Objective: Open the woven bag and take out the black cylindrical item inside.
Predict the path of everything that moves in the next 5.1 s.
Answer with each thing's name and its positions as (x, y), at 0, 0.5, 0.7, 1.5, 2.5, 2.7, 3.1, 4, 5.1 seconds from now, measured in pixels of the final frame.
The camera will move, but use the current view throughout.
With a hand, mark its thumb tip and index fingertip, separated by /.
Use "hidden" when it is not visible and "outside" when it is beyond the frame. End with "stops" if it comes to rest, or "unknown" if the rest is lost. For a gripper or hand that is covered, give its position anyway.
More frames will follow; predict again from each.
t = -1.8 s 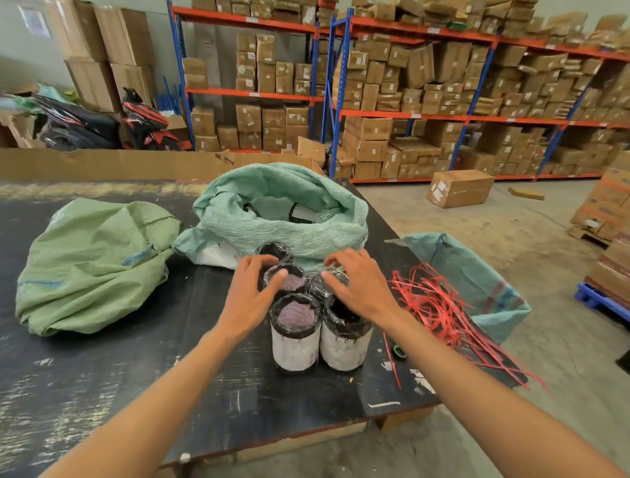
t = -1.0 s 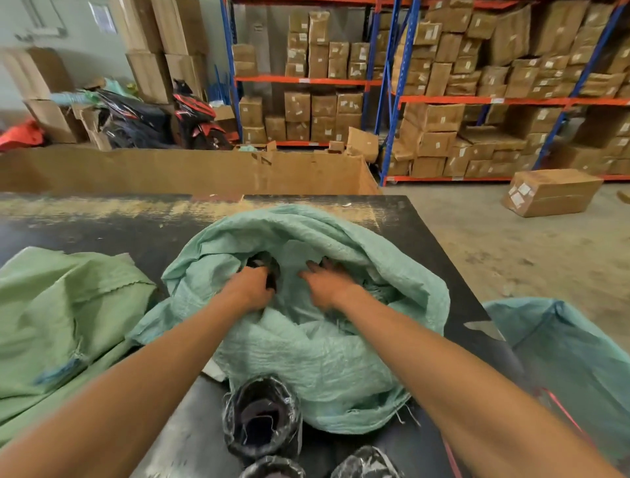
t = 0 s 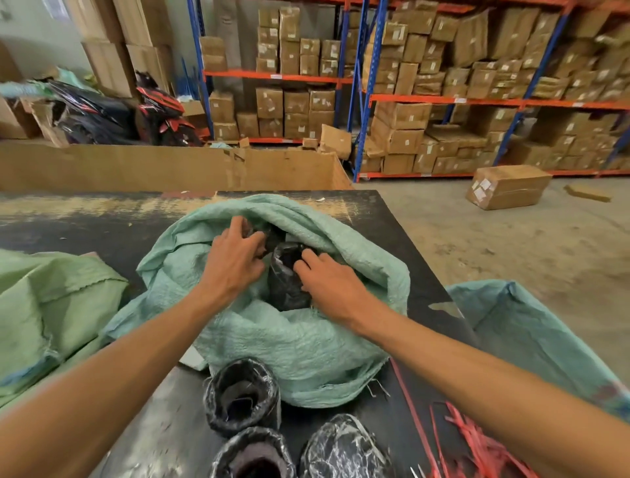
teal woven bag: (276, 301) (276, 301) (276, 301) (276, 301) (276, 301) (292, 294) (278, 299) (250, 304) (250, 304)
shiny black wrapped cylinder: (251, 239) (260, 281) (319, 380) (351, 425) (348, 413) stops
black wrapped hollow cylinder: (288, 276) (368, 277) (418, 338) (389, 394) (389, 383) stops
shiny black wrapped cylinder: hidden hidden hidden hidden (225, 269) (225, 269) (209, 276) (232, 292) (283, 246)
left hand: (256, 258)/(254, 252) (226, 270)/(223, 258) (293, 350)/(304, 341) (343, 407)/(372, 388) (261, 300)/(257, 298) (255, 296)/(233, 314) (205, 306)/(203, 291) (166, 301)/(156, 297) (211, 298)/(207, 256)
right hand: (315, 285)/(303, 271) (400, 312)/(407, 291) (454, 383)/(458, 355) (399, 424)/(398, 409) (276, 287)/(263, 284) (253, 276)/(242, 275) (218, 284)/(200, 270) (241, 307)/(232, 272) (272, 274)/(287, 238)

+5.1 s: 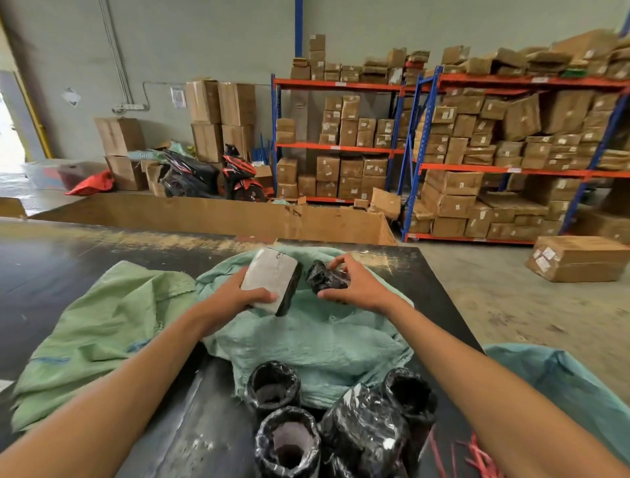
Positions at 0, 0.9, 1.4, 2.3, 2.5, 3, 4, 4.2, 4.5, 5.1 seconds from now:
black cylinder with white label: (272, 281) outside outside outside stops
shiny black wrapped cylinder: (327, 279) (240, 455) outside (220, 475) stops
black cylinder with white label: hidden hidden hidden hidden hidden (292, 335) (292, 307) (291, 293) (285, 273) (257, 254)
long black cylinder with white label: hidden hidden hidden hidden hidden hidden (343, 314) (334, 298) (338, 295) (336, 251)
left hand: (277, 300)/(274, 276) outside/(216, 469) outside (230, 326)/(240, 315) (281, 303)/(283, 296) (290, 340)/(290, 343) (298, 323)/(286, 311) (293, 304)/(277, 300) (285, 288)/(268, 282) (262, 262)/(240, 261)
right hand: (317, 294)/(330, 271) outside/(221, 423) outside/(195, 458) (273, 320)/(280, 310) (297, 325)/(305, 303) (323, 332)/(317, 321) (348, 303)/(346, 307) (344, 287)/(336, 282) (336, 286)/(323, 285) (367, 241)/(355, 229)

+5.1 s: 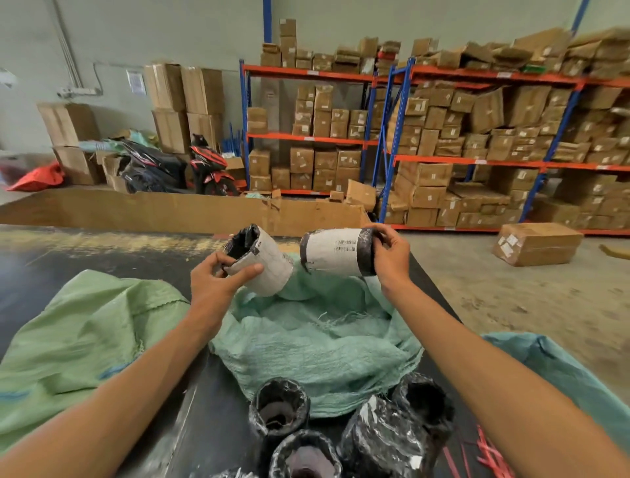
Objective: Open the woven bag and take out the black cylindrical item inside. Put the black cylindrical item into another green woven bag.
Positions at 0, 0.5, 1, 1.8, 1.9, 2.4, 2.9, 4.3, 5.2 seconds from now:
teal woven bag: (315, 335) (315, 335) (315, 335) (315, 335) (315, 335) (315, 335) (315, 335) (320, 322) (330, 333)
black cylinder with white label: (258, 260) (191, 387) outside (183, 461) (185, 456) outside (204, 458) (216, 445) (216, 445)
long black cylinder with white label: (340, 252) (349, 378) (259, 443) (233, 392) (236, 389) (230, 412) (254, 402) (262, 401) (262, 401)
left hand: (264, 269)/(237, 268) (185, 404)/(142, 387) outside outside/(159, 446) outside/(166, 425) outside/(156, 429) outside/(195, 425) (239, 361)/(260, 329) (266, 345)/(265, 272)
right hand: (371, 240)/(360, 228) (386, 329)/(378, 315) (320, 382)/(306, 364) (246, 351)/(223, 350) (248, 349)/(224, 348) (238, 364)/(211, 370) (261, 357)/(230, 366) (354, 381)/(330, 347) (374, 344)/(363, 321)

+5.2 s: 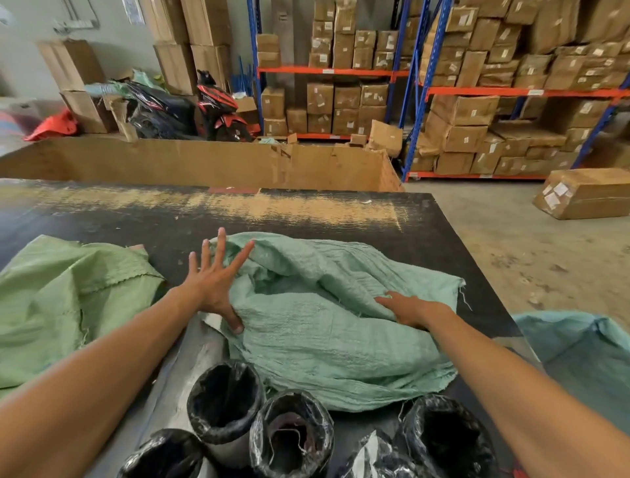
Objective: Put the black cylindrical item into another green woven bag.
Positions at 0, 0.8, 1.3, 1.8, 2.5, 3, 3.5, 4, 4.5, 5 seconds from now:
teal woven bag: (330, 315) (322, 306) (292, 300) (288, 297) (280, 294) (284, 285) (295, 300) (294, 294) (316, 287) (304, 273)
white paper label: hidden (243, 337) (261, 349) (262, 339) (264, 325) (280, 308) (280, 316) (267, 302) (262, 316) (272, 321)
left hand: (248, 332)/(249, 240) (272, 264)/(263, 253) (258, 268)/(262, 226) (230, 229)/(229, 208) (258, 283)/(284, 217) (265, 264)/(272, 265) (273, 262)/(273, 269) (280, 240)/(270, 256) (295, 244)/(287, 260) (260, 229)/(258, 244)
right hand: (386, 326)/(374, 296) (318, 280)/(325, 244) (354, 233)/(344, 217) (263, 325)/(280, 286) (301, 268)/(299, 268) (323, 242)/(323, 247) (277, 276)/(283, 250) (285, 286)/(285, 282) (283, 343)/(285, 342) (327, 342)/(322, 337)

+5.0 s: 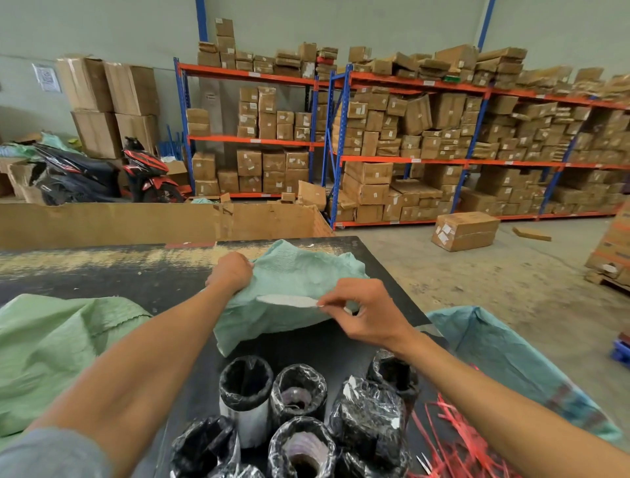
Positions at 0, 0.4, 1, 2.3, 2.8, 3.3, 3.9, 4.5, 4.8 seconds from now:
teal woven bag: (285, 291) (278, 292) (295, 312) (311, 314) stops
white paper label: (290, 301) (343, 269) (375, 298) outside outside outside outside outside outside
left hand: (248, 264)/(247, 276) (233, 278)/(231, 281) (302, 311)/(309, 295) outside/(408, 451) outside/(409, 452) outside/(410, 456) outside/(409, 457) outside/(409, 457) outside/(394, 425)
right hand: (323, 306)/(320, 303) (382, 248)/(381, 243) (408, 264)/(408, 263) outside outside outside outside outside outside

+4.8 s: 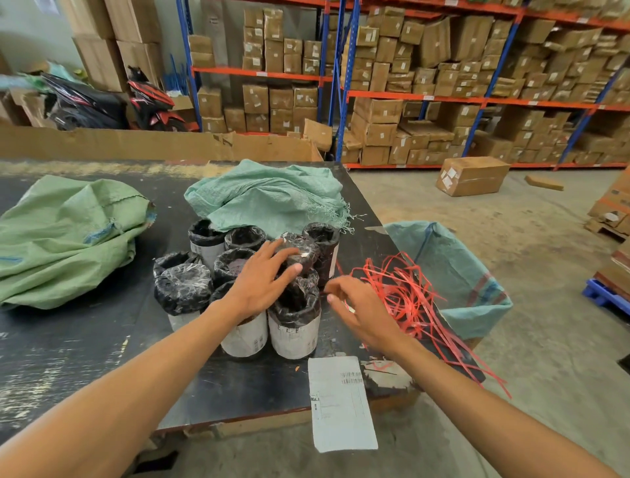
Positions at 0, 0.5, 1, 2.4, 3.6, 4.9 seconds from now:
light green striped woven bag: (71, 237) (71, 237) (71, 237) (91, 175) (67, 234) (72, 194)
left hand: (300, 263)/(299, 248) (239, 259)/(240, 247) (88, 237)/(80, 229) outside (37, 185)/(3, 130) outside
right hand: (330, 295)/(327, 296) (262, 268)/(271, 268) (124, 231)/(131, 223) (147, 96)/(152, 116) (111, 135)/(111, 131) (88, 44)/(77, 53)

